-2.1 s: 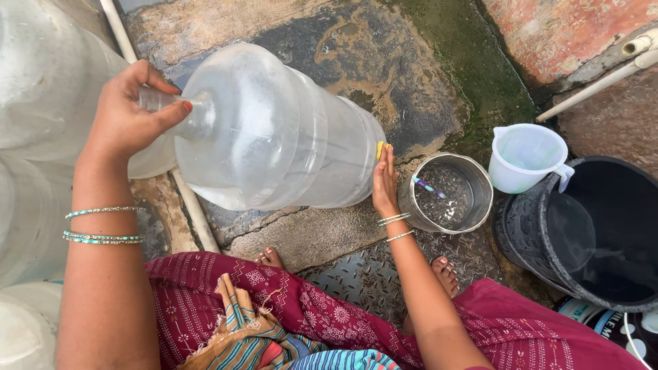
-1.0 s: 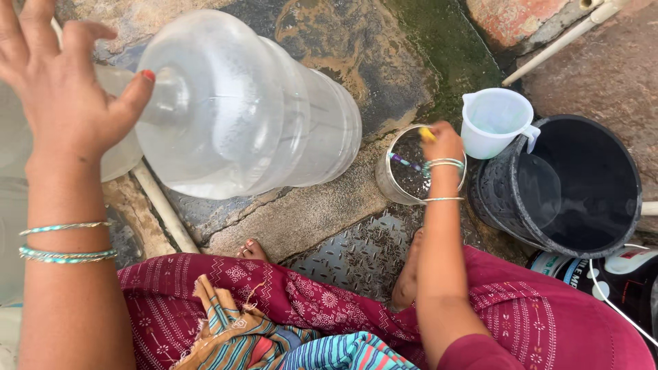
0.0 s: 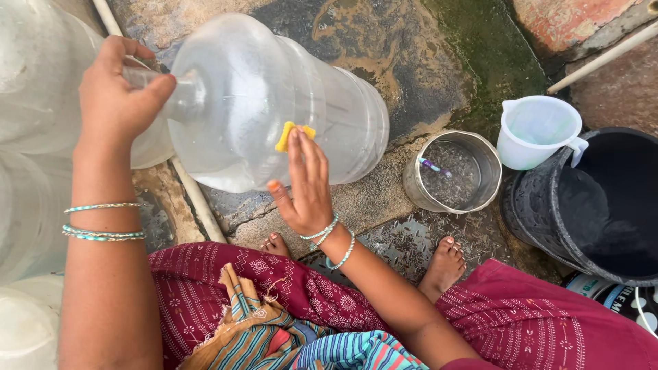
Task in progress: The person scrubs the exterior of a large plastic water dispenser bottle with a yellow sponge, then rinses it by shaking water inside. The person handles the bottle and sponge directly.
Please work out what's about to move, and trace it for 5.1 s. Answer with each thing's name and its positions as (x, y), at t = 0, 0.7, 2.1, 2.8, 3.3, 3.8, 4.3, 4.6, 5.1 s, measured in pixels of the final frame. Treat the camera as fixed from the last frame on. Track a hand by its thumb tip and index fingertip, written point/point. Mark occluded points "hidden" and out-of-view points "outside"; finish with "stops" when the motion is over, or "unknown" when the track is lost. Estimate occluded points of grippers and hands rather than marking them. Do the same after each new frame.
large clear plastic water bottle: (272, 108) (271, 104) (236, 126) (221, 129) (215, 128) (214, 131) (211, 134) (220, 133) (227, 129)
yellow sponge: (293, 136) (306, 138) (320, 141) (236, 171) (224, 164) (265, 144) (221, 74) (175, 186) (194, 146)
left hand: (166, 86)/(144, 64) (157, 77)/(136, 64) (146, 73)/(132, 75) (139, 71)/(126, 70) (150, 66)/(136, 65) (151, 72)/(139, 71) (161, 68)/(144, 69) (159, 65)/(145, 70) (158, 65)/(146, 65)
right hand: (280, 186)/(298, 144) (294, 197)/(309, 147) (304, 178)/(320, 135) (212, 240)/(229, 168) (183, 239)/(221, 156) (260, 204)/(258, 152) (204, 131)/(219, 75) (171, 253)/(160, 190) (168, 221)/(181, 148)

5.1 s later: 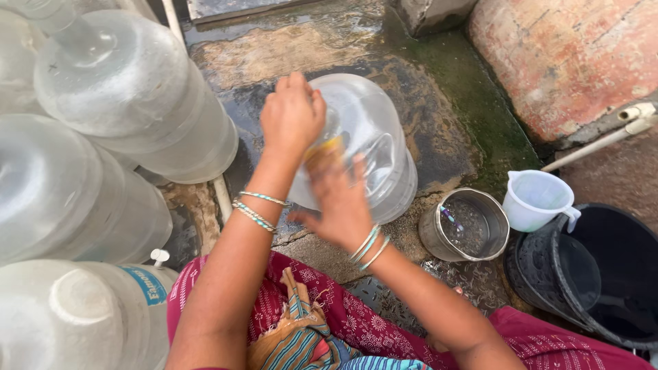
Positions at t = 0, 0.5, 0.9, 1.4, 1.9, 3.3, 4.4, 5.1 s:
large clear plastic water bottle: (352, 146) (360, 149) (362, 141) (361, 136) (359, 135) (360, 136) (348, 148) (359, 143)
yellow sponge: (324, 154) (408, 139) (402, 164) (423, 166) (429, 184) hidden (398, 146) (393, 159)
left hand: (317, 91)/(305, 89) (318, 95)/(310, 92) (320, 94)/(311, 90) (305, 90)/(300, 85) (292, 92)/(290, 90) (287, 87)/(282, 87) (293, 95)/(279, 92) (307, 96)/(289, 87)
right hand: (288, 212)/(311, 155) (400, 176)/(411, 141) (379, 205)/(401, 168) (416, 184)/(418, 163) (443, 188)/(422, 182) (442, 200)/(406, 198) (393, 179)/(395, 148) (366, 215)/(390, 164)

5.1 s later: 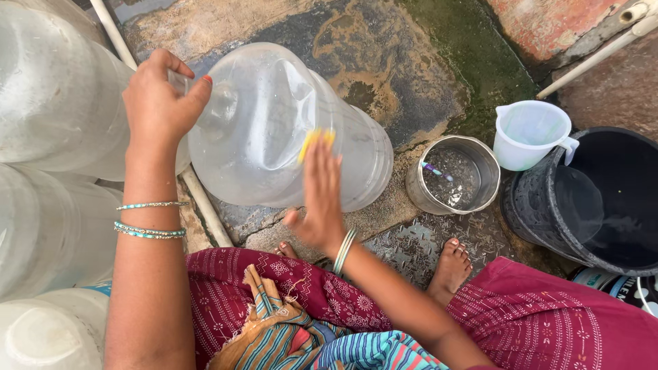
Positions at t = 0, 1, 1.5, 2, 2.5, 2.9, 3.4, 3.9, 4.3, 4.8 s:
large clear plastic water bottle: (286, 127) (296, 120) (299, 121) (297, 122) (290, 121) (291, 118) (291, 124) (286, 125) stops
yellow sponge: (316, 143) (352, 132) (341, 144) (400, 141) (381, 126) (392, 129) (361, 120) (362, 122) (362, 123) (369, 129)
left hand: (206, 86)/(183, 80) (207, 88)/(185, 79) (203, 86)/(180, 80) (200, 83)/(176, 80) (188, 87)/(165, 83) (187, 89)/(166, 86) (200, 90)/(179, 86) (191, 85)/(171, 85) (188, 86)/(160, 94) (188, 89)/(148, 38)
right hand: (292, 214)/(317, 148) (341, 177)/(357, 138) (330, 201)/(340, 147) (418, 145)/(399, 141) (364, 150)/(374, 122) (376, 149)/(393, 125) (365, 151)/(365, 116) (424, 162)/(382, 161) (368, 158)/(360, 123) (362, 158)/(373, 124)

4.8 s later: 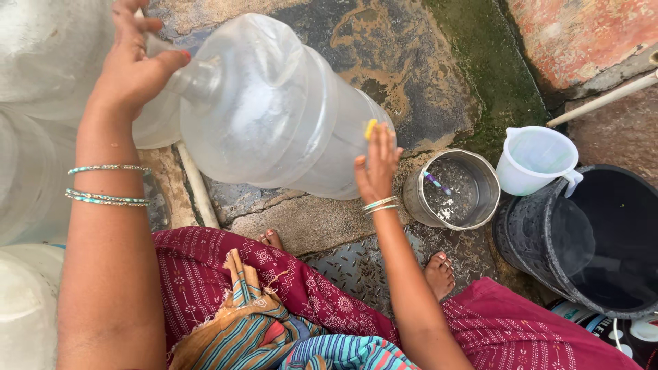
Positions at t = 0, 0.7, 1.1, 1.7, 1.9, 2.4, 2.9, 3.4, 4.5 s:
large clear plastic water bottle: (283, 109) (274, 112) (269, 110) (254, 116) (257, 121) (272, 112) (282, 102) (290, 101) (293, 117)
yellow sponge: (371, 129) (318, 77) (308, 99) (264, 96) (257, 53) (306, 121) (345, 125) (401, 131) (377, 143)
left hand: (184, 56)/outside (206, 55)/(193, 46) (210, 59)/(193, 46) (216, 58)/(193, 46) (221, 55)/(198, 46) (208, 63)/(190, 52) (210, 57)/(191, 39) (200, 62)/(188, 55) (202, 74)/(183, 69)
right hand: (359, 159)/(376, 125) (345, 123)/(330, 74) (301, 136)/(310, 89) (234, 149)/(244, 105) (232, 86)/(252, 48) (282, 176)/(304, 125) (336, 185)/(346, 134) (413, 141)/(405, 130) (362, 157)/(384, 138)

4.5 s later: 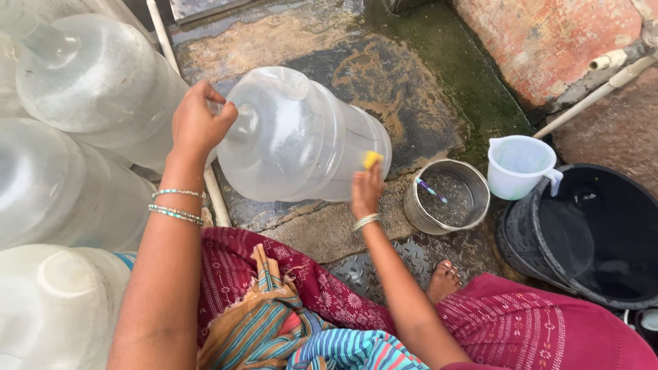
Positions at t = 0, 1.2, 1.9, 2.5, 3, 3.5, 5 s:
large clear plastic water bottle: (300, 137) (290, 130) (293, 128) (297, 125) (293, 137) (290, 138) (281, 145)
yellow sponge: (371, 159) (319, 127) (336, 147) (350, 143) (360, 140) (381, 161) (312, 92)
left hand: (231, 107)/(216, 103) (235, 99)/(217, 92) (239, 100)/(222, 90) (229, 98)/(215, 92) (217, 95)/(203, 99) (215, 97)/(198, 101) (251, 98)/(230, 88)
right hand: (359, 171)/(377, 156) (304, 157)/(325, 122) (316, 182)/(338, 151) (411, 174)/(377, 173) (356, 158)/(363, 139) (367, 170)/(381, 161) (331, 106)/(317, 81)

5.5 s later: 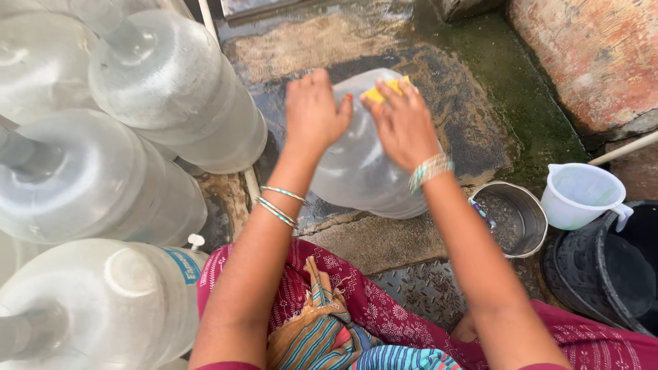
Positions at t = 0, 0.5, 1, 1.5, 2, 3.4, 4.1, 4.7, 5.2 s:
large clear plastic water bottle: (365, 146) (385, 148) (387, 149) (405, 141) (372, 146) (399, 150) (394, 149) (386, 152) (383, 156)
yellow sponge: (385, 90) (351, 174) (443, 138) (449, 150) hidden (452, 137) hidden hidden hidden
left hand: (349, 96)/(328, 85) (357, 98)/(346, 97) (350, 99)/(342, 94) (347, 90)/(340, 87) (281, 108)/(278, 108) (437, 147)/(431, 123) stops
right hand: (374, 109)/(363, 100) (319, 226)/(335, 176) (451, 164)/(446, 138) (437, 196)/(441, 160) (447, 180)/(449, 179) (477, 146)/(449, 139) (476, 148)/(438, 151) (489, 172)/(441, 170) (469, 188)/(438, 192)

